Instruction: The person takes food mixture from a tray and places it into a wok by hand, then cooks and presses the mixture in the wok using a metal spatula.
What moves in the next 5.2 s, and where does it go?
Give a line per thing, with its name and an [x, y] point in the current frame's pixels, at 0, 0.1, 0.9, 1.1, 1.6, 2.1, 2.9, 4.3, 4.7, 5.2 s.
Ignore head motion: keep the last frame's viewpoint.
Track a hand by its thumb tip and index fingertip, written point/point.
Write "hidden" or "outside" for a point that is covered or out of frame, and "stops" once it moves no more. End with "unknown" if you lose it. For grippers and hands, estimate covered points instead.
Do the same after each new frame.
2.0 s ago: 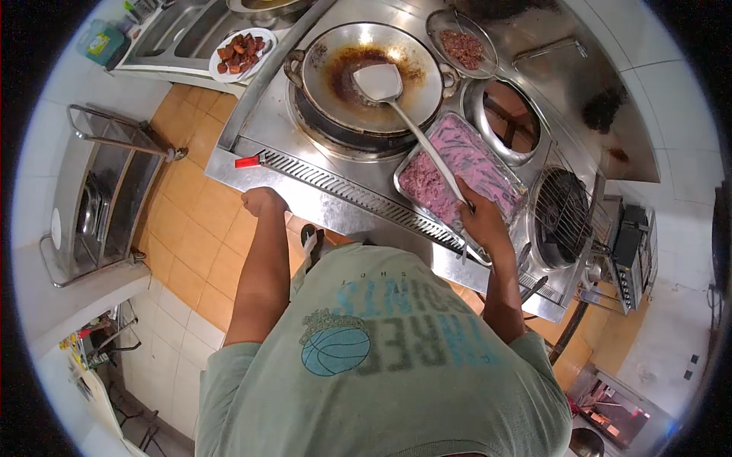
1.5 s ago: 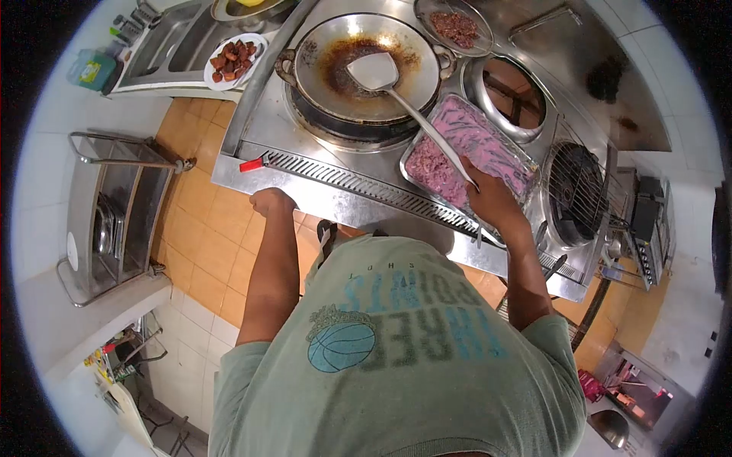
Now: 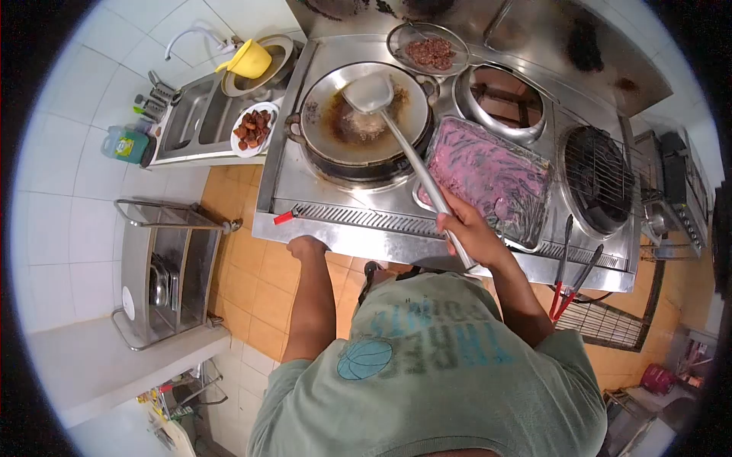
long metal spatula: [406, 146] [406, 148] [396, 164] [399, 167] [404, 168] [404, 166] [397, 168] stops
left hand: [291, 246]/[302, 241] [291, 249]/[299, 246] [408, 199]/[417, 206] [407, 197]/[417, 202] [404, 203]/[420, 204] [420, 221]/[420, 197] [427, 233]/[423, 214] [425, 230]/[422, 215] [425, 231]/[422, 215] [420, 226]/[417, 206]
right hand: [441, 219]/[436, 186] [440, 217]/[434, 183] [423, 235]/[420, 206] [427, 228]/[420, 205] [421, 273]/[416, 266] [423, 266]/[434, 266] [413, 265]/[419, 265] stops

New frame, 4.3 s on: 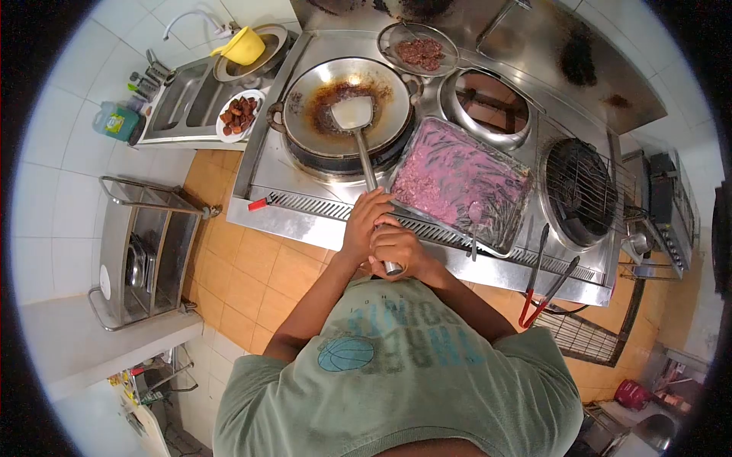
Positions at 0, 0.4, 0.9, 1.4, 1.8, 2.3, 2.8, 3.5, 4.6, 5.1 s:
long metal spatula: [366, 160] [365, 160] [365, 159] [364, 163] [360, 162] [363, 167] [369, 156] [368, 135] [369, 151] [358, 157]
left hand: [391, 224]/[389, 209] [391, 225]/[389, 209] [387, 221]/[385, 200] [371, 205]/[391, 208] [380, 207]/[390, 208] [378, 209]/[387, 207] [385, 211]/[394, 205] [388, 207]/[398, 189] [390, 199]/[404, 194] [386, 192]/[393, 197]
right hand: [374, 257]/[382, 258] [374, 256]/[383, 259] [373, 257]/[383, 259] [373, 257]/[381, 260] [374, 256]/[382, 259] [370, 259]/[379, 260] [374, 265]/[383, 265] [379, 276]/[387, 272] [383, 265]/[392, 269] [375, 245]/[386, 249]

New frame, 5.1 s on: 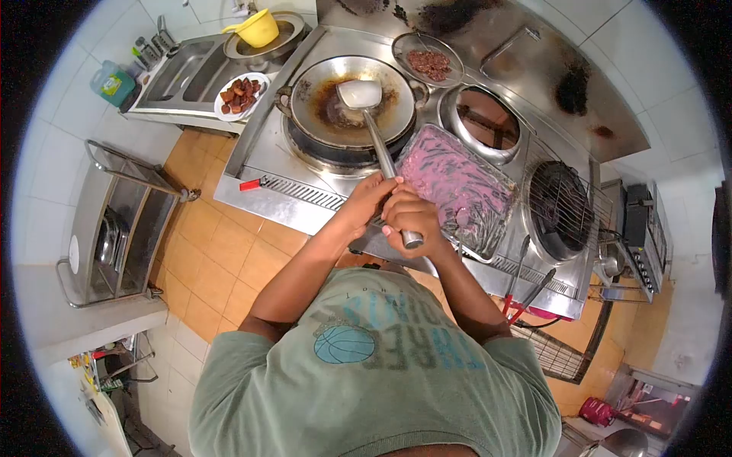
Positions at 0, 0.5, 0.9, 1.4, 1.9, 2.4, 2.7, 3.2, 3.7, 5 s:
long metal spatula: [379, 142] [373, 149] [372, 148] [371, 149] [372, 149] [371, 149] [369, 149] [371, 150] [375, 146] [393, 102]
left hand: [397, 180]/[402, 186] [389, 190]/[393, 192] [388, 194]/[390, 195] [386, 196]/[390, 195] [384, 195]/[390, 193] [383, 196]/[390, 194] [382, 196]/[389, 194] [384, 195]/[386, 195] [385, 196]/[392, 192] [403, 174]/[417, 155]
right hand: [387, 225]/[397, 231] [375, 231]/[386, 234] [373, 234]/[384, 237] [371, 237]/[383, 239] [370, 237]/[381, 239] [370, 238]/[383, 242] [368, 238]/[382, 242] [368, 238]/[380, 241] [372, 241]/[381, 243] [382, 255]/[392, 244]

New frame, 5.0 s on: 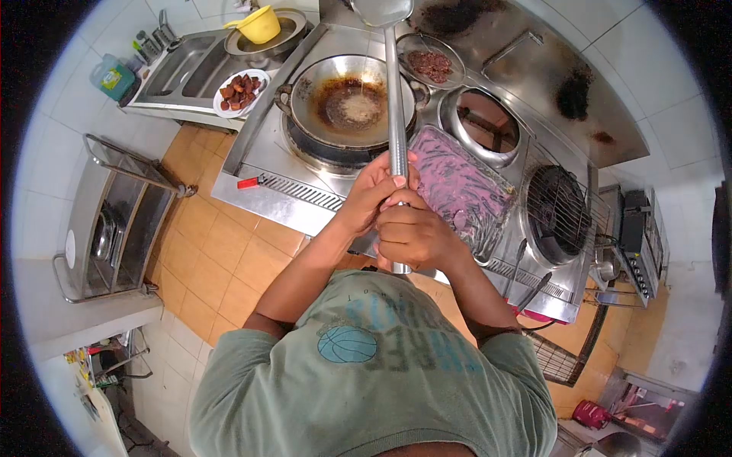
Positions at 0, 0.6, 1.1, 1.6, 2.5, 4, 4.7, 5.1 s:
long metal spatula: [395, 105] [404, 93] [392, 115] [398, 134] [355, 88] [389, 146] [369, 150] [352, 157]
minced meat patty: [358, 109] [358, 109] [358, 109] [358, 109] [358, 109] [360, 99] [331, 104] [326, 108]
left hand: [403, 178]/[417, 158] [410, 177]/[427, 150] [399, 179]/[413, 165] [429, 132]/[446, 140] [448, 57]/[466, 68] [414, 190]/[416, 199] [389, 195]/[395, 196] [371, 209]/[379, 209]
right hand: [380, 258]/[390, 248] [378, 253]/[396, 253] [379, 253]/[389, 248] [448, 168]/[468, 179] [478, 30]/[505, 48] [423, 208]/[408, 211] [390, 221]/[387, 202] [367, 241]/[373, 212]

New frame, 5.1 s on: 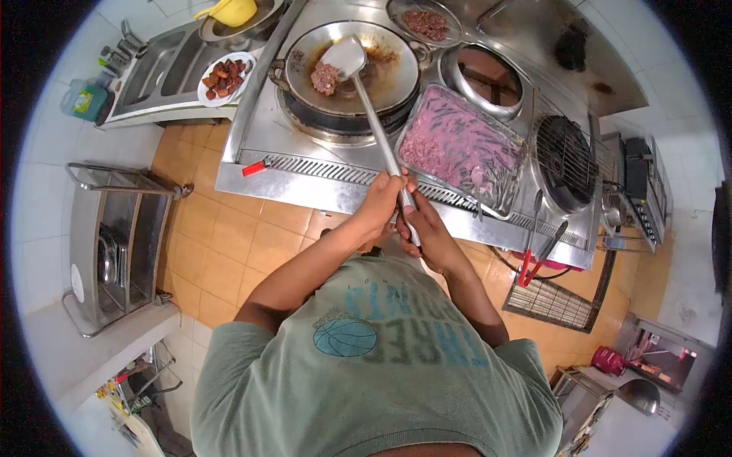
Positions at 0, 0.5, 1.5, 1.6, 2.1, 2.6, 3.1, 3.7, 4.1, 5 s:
long metal spatula: [375, 123] [356, 136] [397, 126] [402, 119] [423, 119] [418, 119] [412, 118] [402, 119] [400, 121] [390, 116]
minced meat patty: [325, 78] [356, 76] stops
left hand: [403, 176]/[410, 175] [384, 192]/[392, 190] [420, 172]/[421, 172] [426, 166]/[426, 165] [452, 159]/[450, 163] [445, 156]/[449, 166] [399, 168]/[398, 139] [407, 195]/[406, 167] [415, 198]/[418, 163] [421, 173]/[409, 170]
right hand: [406, 210]/[405, 178] [383, 225]/[380, 200] [429, 191]/[417, 191] [437, 185]/[426, 185] [465, 173]/[454, 178] [463, 191]/[461, 161] [428, 209]/[437, 204] [400, 225]/[402, 209] [407, 227]/[404, 211] [403, 214]/[416, 211]

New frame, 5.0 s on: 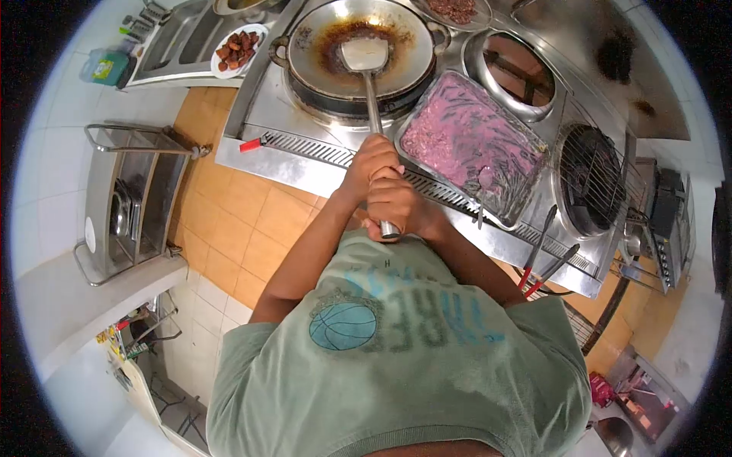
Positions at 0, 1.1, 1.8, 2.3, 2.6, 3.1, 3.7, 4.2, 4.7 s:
long metal spatula: [373, 107] [374, 116] [372, 115] [373, 113] [377, 108] [387, 81] [394, 68] [383, 74] [374, 108]
left hand: [405, 173]/[392, 168] [399, 174]/[386, 169] [397, 175]/[384, 169] [397, 175]/[385, 170] [405, 173]/[392, 167] [426, 159]/[414, 152] [449, 157]/[434, 148] [445, 172]/[429, 159] [417, 181]/[404, 173]
right hand: [371, 217]/[385, 217] [370, 218]/[380, 218] [370, 219]/[379, 219] [374, 217]/[383, 218] [377, 217]/[390, 218] [386, 235]/[405, 225] [396, 259]/[412, 242] [389, 286]/[409, 257] [376, 248]/[392, 245]

